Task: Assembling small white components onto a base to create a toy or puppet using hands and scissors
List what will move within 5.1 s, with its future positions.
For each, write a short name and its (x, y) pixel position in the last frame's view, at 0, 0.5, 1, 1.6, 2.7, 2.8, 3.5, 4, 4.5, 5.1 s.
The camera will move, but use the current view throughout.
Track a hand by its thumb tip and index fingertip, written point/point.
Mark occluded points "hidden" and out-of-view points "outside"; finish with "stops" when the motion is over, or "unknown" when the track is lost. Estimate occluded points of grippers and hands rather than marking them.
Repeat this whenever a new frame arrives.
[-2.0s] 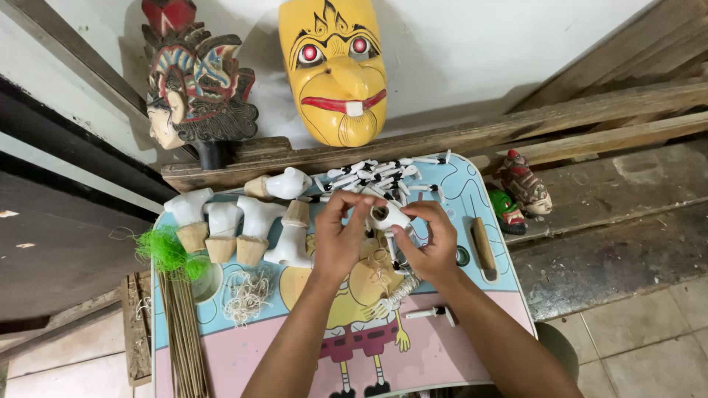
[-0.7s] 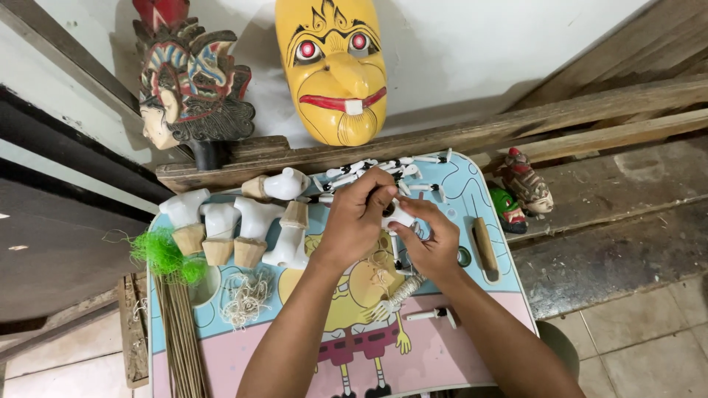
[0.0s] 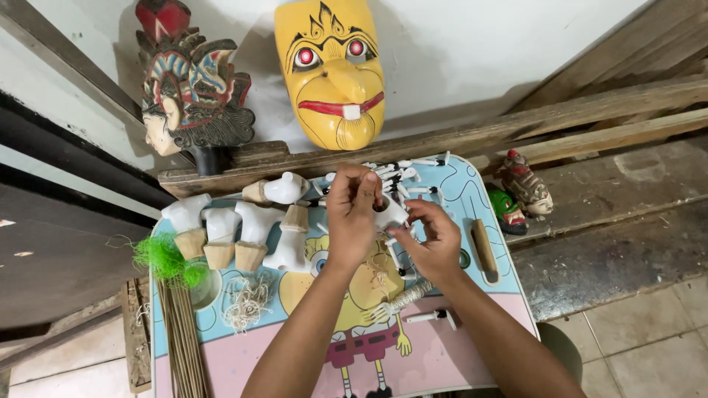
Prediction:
white puppet torso with strung arms: (389, 213) (387, 215) (378, 211) (392, 212) (395, 224) (399, 224) (399, 221) (390, 216) stops
left hand: (367, 173)/(375, 183) (364, 173)/(366, 181) (344, 166)/(342, 173) (375, 212)/(385, 195) (385, 217)/(382, 217) (391, 217)/(386, 218) (387, 204)/(389, 218) (379, 200)/(377, 212) (379, 205)/(382, 212) (377, 215)/(378, 225)
right hand: (390, 228)/(408, 202) (392, 224)/(402, 206) (394, 222)/(401, 204) (399, 221)/(410, 203) (386, 229)/(402, 206) (390, 227)/(398, 205) (391, 226)/(402, 201) (387, 227)/(399, 202) (384, 223)/(394, 197) (382, 228)/(392, 202)

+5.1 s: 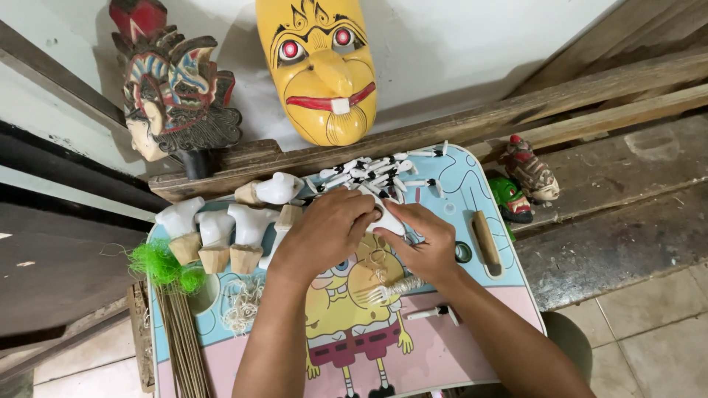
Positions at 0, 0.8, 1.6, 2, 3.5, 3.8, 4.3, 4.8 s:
white puppet torso with strung arms: (386, 220) (381, 217) (373, 227) (374, 226) (378, 235) (378, 235) (378, 226) (379, 222)
left hand: (371, 214)/(372, 224) (365, 205)/(358, 215) (374, 205)/(362, 214) (373, 207)/(367, 215) (392, 226)/(403, 205) (386, 217)/(396, 208) (281, 176)/(296, 161) (388, 225)/(387, 219)
right hand: (377, 227)/(386, 199) (382, 230)/(384, 197) (388, 255)/(397, 215) (407, 230)/(405, 209) (396, 220)/(399, 216) (392, 222)/(398, 215) (395, 218)/(389, 201) (399, 214)/(397, 209)

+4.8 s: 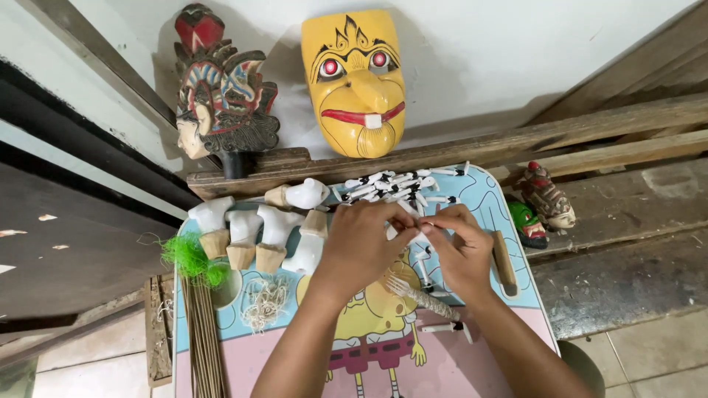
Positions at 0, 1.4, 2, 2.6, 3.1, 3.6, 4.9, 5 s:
white puppet torso with strung arms: (405, 230) (401, 227) (411, 240) (407, 235) (409, 235) (410, 237) stops

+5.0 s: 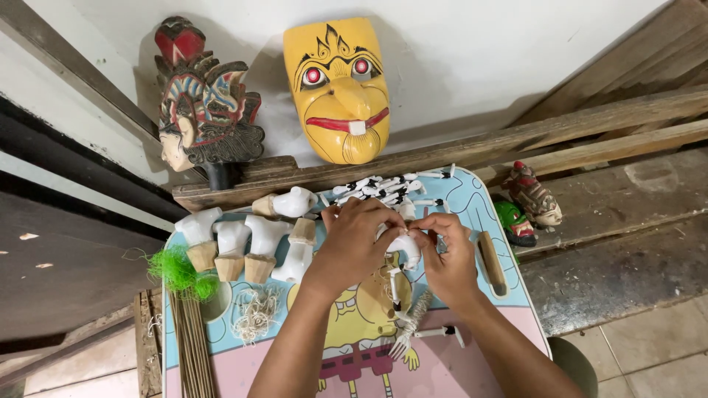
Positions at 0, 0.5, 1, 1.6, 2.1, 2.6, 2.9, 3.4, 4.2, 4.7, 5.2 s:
right hand: (413, 227)/(421, 226) (413, 227)/(428, 221) (414, 229)/(429, 220) (410, 231)/(426, 217) (408, 233)/(427, 217) (408, 234)/(426, 218) (408, 235)/(426, 218) (406, 234)/(424, 216) (403, 240)/(409, 230) (400, 238)/(398, 233) (400, 236)/(401, 233)

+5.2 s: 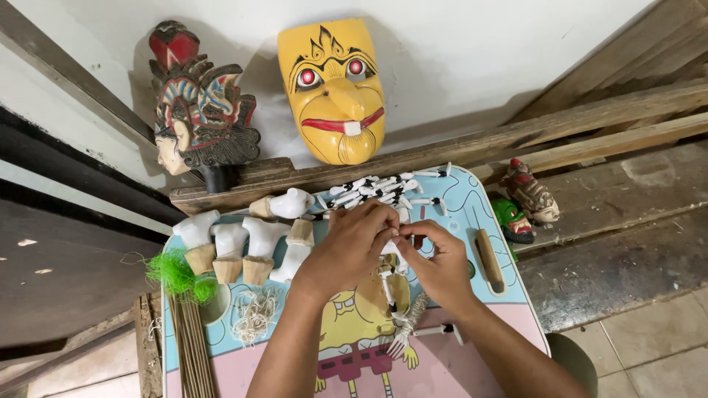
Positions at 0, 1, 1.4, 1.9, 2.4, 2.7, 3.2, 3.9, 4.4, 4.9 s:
left hand: (392, 229)/(395, 229) (395, 230)/(399, 229) (396, 230)/(400, 228) (393, 239)/(399, 209) (403, 276)/(391, 193) (401, 266)/(394, 230) (405, 251)/(400, 229) (410, 247)/(410, 232) (410, 247)/(407, 238) (405, 247)/(403, 240)
right hand: (396, 236)/(397, 233) (401, 235)/(402, 231) (405, 232)/(403, 231) (407, 229)/(404, 226) (404, 238)/(400, 235) (404, 238)/(400, 234) (409, 245)/(411, 221) (414, 241)/(411, 237) (417, 242)/(414, 245) (436, 244)/(429, 252)

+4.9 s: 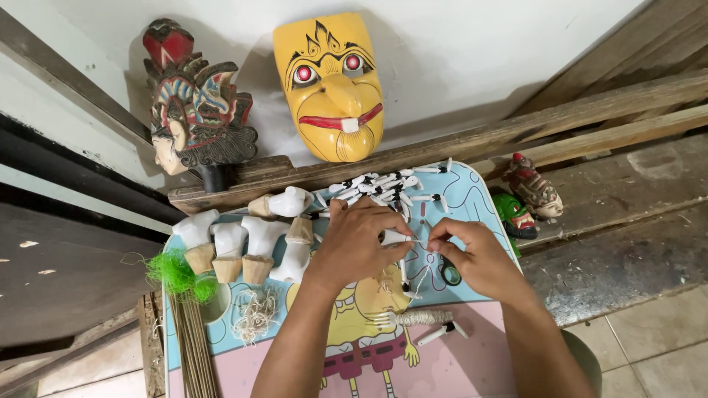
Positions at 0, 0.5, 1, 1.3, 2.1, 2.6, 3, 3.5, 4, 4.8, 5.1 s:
left hand: (406, 245)/(403, 238) (405, 239)/(410, 232) (402, 237)/(403, 229) (401, 230)/(403, 225) (403, 237)/(403, 227) (405, 242)/(403, 227) (406, 244)/(405, 234) (403, 243)/(404, 234) (404, 245)/(403, 240) (394, 235)/(415, 227) (390, 232)/(411, 220)
right hand: (438, 242)/(430, 249) (420, 248)/(411, 228) (419, 247)/(411, 252) (415, 249)/(414, 260) (421, 254)/(416, 221) (415, 239)/(410, 230) (420, 242)/(414, 243) (414, 236)/(421, 258) (411, 242)/(430, 261) (427, 224)/(428, 243) (425, 226)/(419, 230)

